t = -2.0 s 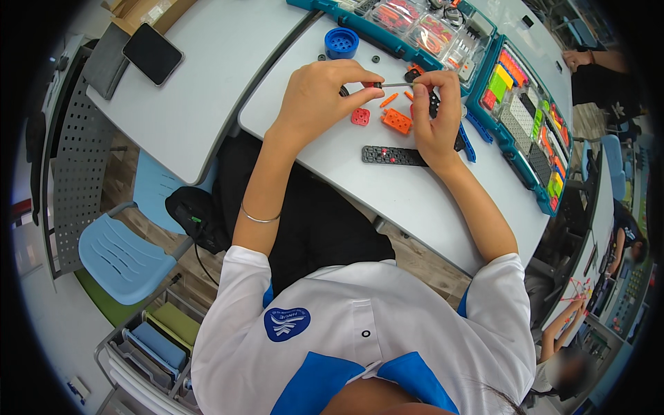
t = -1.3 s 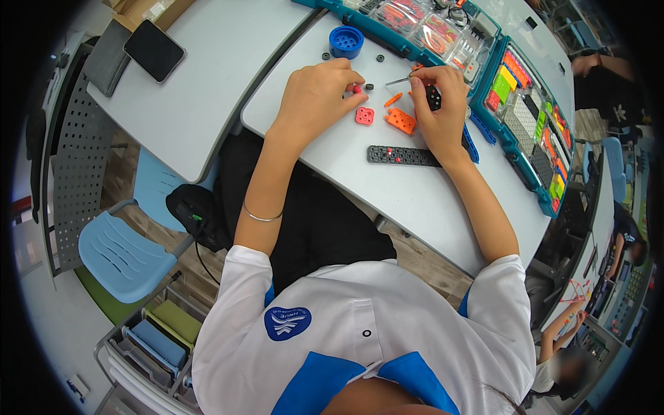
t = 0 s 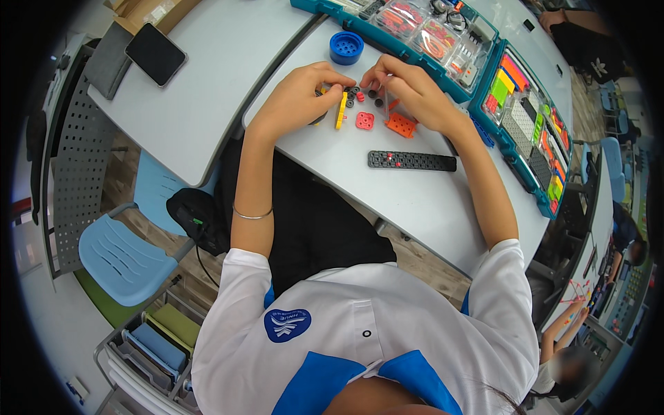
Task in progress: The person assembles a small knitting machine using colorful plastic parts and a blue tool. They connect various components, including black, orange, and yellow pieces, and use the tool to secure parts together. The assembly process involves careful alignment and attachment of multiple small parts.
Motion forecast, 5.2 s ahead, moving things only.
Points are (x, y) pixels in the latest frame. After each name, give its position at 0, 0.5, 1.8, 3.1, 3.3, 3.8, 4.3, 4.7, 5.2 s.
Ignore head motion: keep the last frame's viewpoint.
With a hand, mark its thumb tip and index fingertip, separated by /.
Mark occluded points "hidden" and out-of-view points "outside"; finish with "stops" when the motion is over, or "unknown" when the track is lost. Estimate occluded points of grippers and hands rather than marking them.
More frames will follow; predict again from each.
grey wheel with black tire: hidden hidden (311, 48) (313, 61) stops
red square plate: (421, 115) (421, 115) (421, 113) (414, 105) (410, 110) (419, 99) (418, 103) (419, 97) (415, 98)
long metal axle: (386, 102) (388, 82) (378, 83) stops
short metal axle: hidden hidden hidden (413, 116) (409, 121) (408, 103) (405, 104) hidden hidden
left hand: (337, 86)/(349, 80) (333, 88)/(340, 81) (316, 43)/(315, 24) (410, 125)/(417, 91) (412, 132)/(420, 99) (408, 110)/(407, 90) (390, 103)/(388, 100) (361, 86)/(359, 80) (387, 92)/(390, 75)
right hand: (388, 74)/(381, 83) (395, 62)/(388, 66) (412, 123)/(415, 107) (430, 99)/(417, 100) (421, 103)/(414, 105) (422, 104)/(421, 103) (422, 107)/(428, 103) (415, 105)/(422, 100) (411, 111)/(420, 102)

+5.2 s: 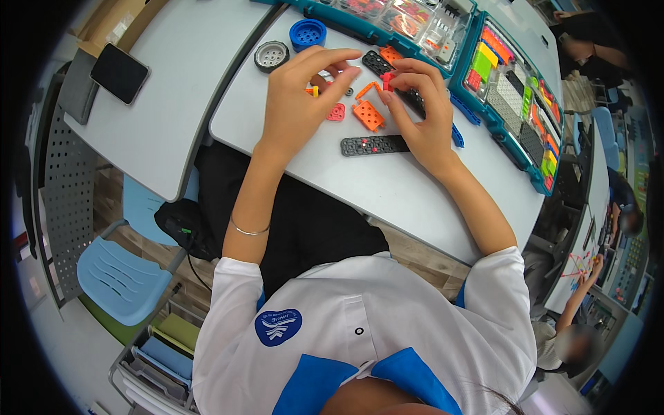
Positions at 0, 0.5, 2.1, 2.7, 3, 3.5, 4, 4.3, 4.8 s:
blue and grey pliers: (462, 113) (439, 92) (394, 115) (384, 106) (392, 103) (388, 109) (402, 103) (425, 93) (420, 102)
red square plate: (387, 81) (356, 62) (358, 76) (363, 82) (299, 54) (311, 84) (327, 95) (334, 100) (319, 81)
left hand: (355, 78)/(357, 60) (356, 69)/(357, 52) (358, 83)/(372, 56) (364, 92)/(376, 67) (291, 45)/(326, 49) (351, 77)/(355, 77) (338, 80)/(345, 68) (357, 94)/(359, 90) (338, 77)/(338, 70)
right hand: (385, 95)/(393, 85) (436, 100)/(445, 90) (396, 98)/(382, 106) (386, 109)/(385, 112) (391, 113)/(396, 109) (381, 118)/(388, 103) (398, 116)/(398, 94) (417, 106)/(423, 87) (424, 112)/(427, 96)

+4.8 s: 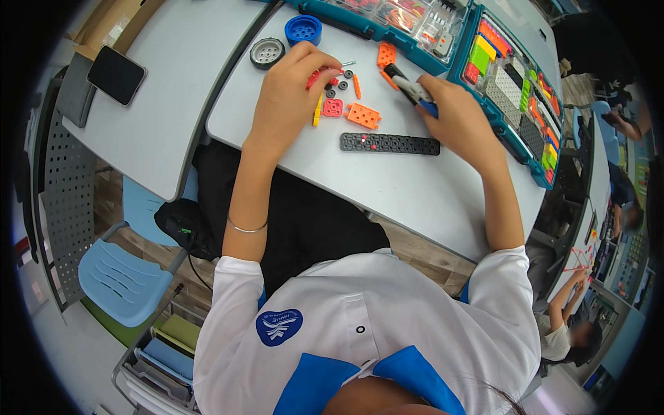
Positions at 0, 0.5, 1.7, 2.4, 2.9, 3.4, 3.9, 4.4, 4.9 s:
blue and grey pliers: (418, 95) (376, 89) (380, 96) (374, 112) (396, 101) (395, 99) (408, 86) (394, 75) (412, 68)
plain black perforated strip: (406, 86) (370, 102) (360, 72) stops
red square plate: (315, 77) (308, 75) (334, 73) (295, 78) (274, 82) stops
left hand: (335, 73)/(334, 65) (330, 68)/(329, 61) (323, 52)/(345, 67) (302, 47)/(316, 67) (286, 84)/(287, 74) (308, 89)/(319, 65) (354, 93)/(364, 79) (366, 93)/(369, 80) (372, 122)/(369, 97)
right hand: (423, 106)/(425, 90) (367, 104)/(375, 87) (360, 115)/(370, 80) (353, 129)/(373, 118) (379, 112)/(403, 100) (377, 112)/(400, 96) (408, 91)/(406, 72) (400, 81)/(383, 55) (399, 81)/(396, 51)

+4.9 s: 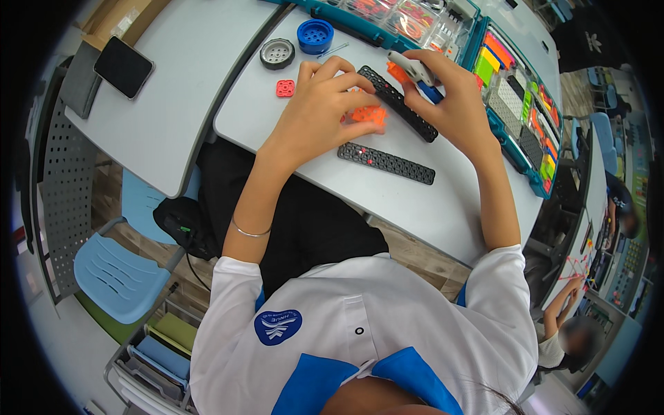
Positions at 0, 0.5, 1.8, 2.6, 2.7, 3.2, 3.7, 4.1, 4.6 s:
blue and grey pliers: (420, 77) (426, 85) (407, 95) (401, 105) (401, 105) (403, 106) (402, 107) (402, 106) (389, 130)
orange perforated plate: (368, 117) (374, 72) (256, 94) (256, 94) (256, 94) (256, 94) (246, 80) (247, 86) (246, 78)
orange perforated plate: (398, 72) (386, 89) (261, 83) (244, 76) (240, 67) (241, 81) (240, 69) (247, 75) (250, 69)
left hand: (379, 128)/(377, 104) (376, 85)/(374, 66) (303, 85)/(294, 63) (249, 80)/(238, 71) (240, 75)/(233, 67) (247, 85)/(235, 74) (237, 81)/(232, 75) (243, 77)/(227, 77) (274, 79)/(251, 50)
right hand: (407, 89)/(406, 60) (393, 100)/(395, 70) (387, 106)/(390, 80) (386, 118)/(384, 93) (386, 118)/(384, 93) (385, 117)/(385, 93) (385, 118)/(385, 92) (385, 117)/(385, 93) (381, 144)/(381, 119)

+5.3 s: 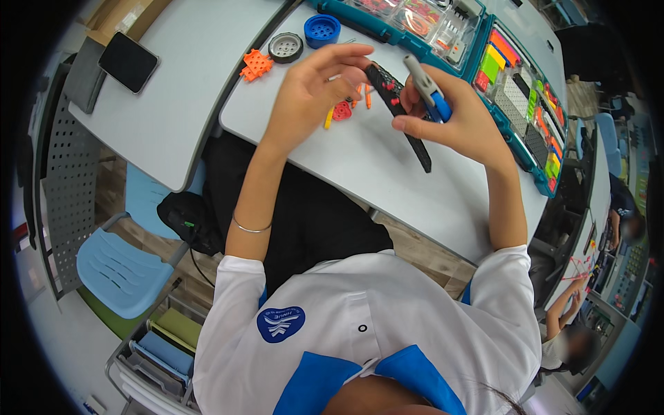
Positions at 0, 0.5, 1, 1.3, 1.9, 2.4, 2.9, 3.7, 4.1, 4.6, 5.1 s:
blue and grey pliers: (428, 88) (429, 89) (421, 91) (441, 83) (440, 78) (405, 108) (412, 107) (413, 109) (403, 115) (410, 114) (391, 123)
black perforated strip with red pins: (399, 113) (403, 106) (405, 117) (437, 113) (416, 88) (380, 83) (366, 101) (368, 98) (366, 87) (245, 82) (322, 105)
short metal axle: (386, 83) (375, 82) (365, 66) (360, 57) (349, 42) (334, 56) stops
left hand: (366, 81)/(370, 56) (366, 91)/(371, 72) (362, 100)/(376, 86) (353, 79)/(364, 68) (344, 57)/(345, 46) (388, 84)/(391, 63) (379, 96)/(376, 71) (382, 106)/(376, 82) (370, 91)/(385, 94) (235, 42)/(264, 51) (359, 108)/(358, 96)
right hand: (396, 129)/(410, 105) (401, 110)/(405, 96) (404, 111)/(390, 99) (440, 89)/(412, 87) (420, 76)/(408, 73) (392, 118)/(401, 89) (387, 122)/(407, 108) (387, 123)/(408, 107) (376, 126)/(391, 130) (384, 123)/(400, 143) (373, 126)/(383, 152)

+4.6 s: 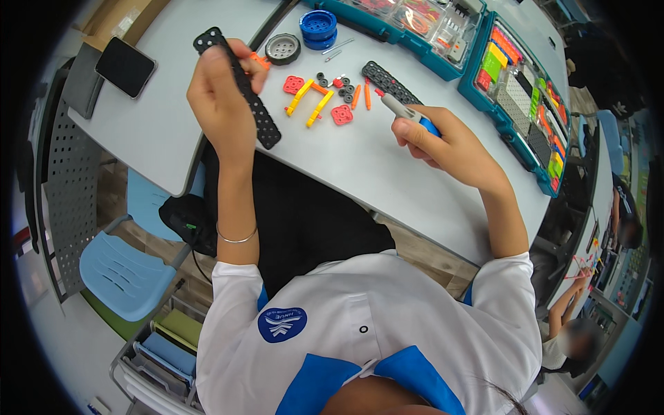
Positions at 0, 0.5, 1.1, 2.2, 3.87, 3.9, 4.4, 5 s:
blue and grey pliers: (411, 116) (392, 125) (405, 117) (394, 126) (397, 120) (397, 121) (394, 116) (398, 123)
black perforated strip with red pins: (241, 87) (316, 107) (325, 76) (336, 98) (251, 97) (255, 104) (269, 94) (256, 112)
left hand: (229, 47)/(260, 54) (358, 110)/(357, 98) (355, 78)/(343, 75) (347, 70)/(376, 73) (252, 68)/(256, 75) (260, 76)/(259, 81) (278, 82)/(263, 79) (361, 100)/(368, 94)
right hand: (384, 126)/(401, 145) (373, 128)/(384, 155) (398, 113)/(390, 141) (382, 115)/(382, 148) (384, 106)/(382, 140) (383, 107)/(382, 141) (380, 110)/(381, 139) (382, 118)/(383, 146)

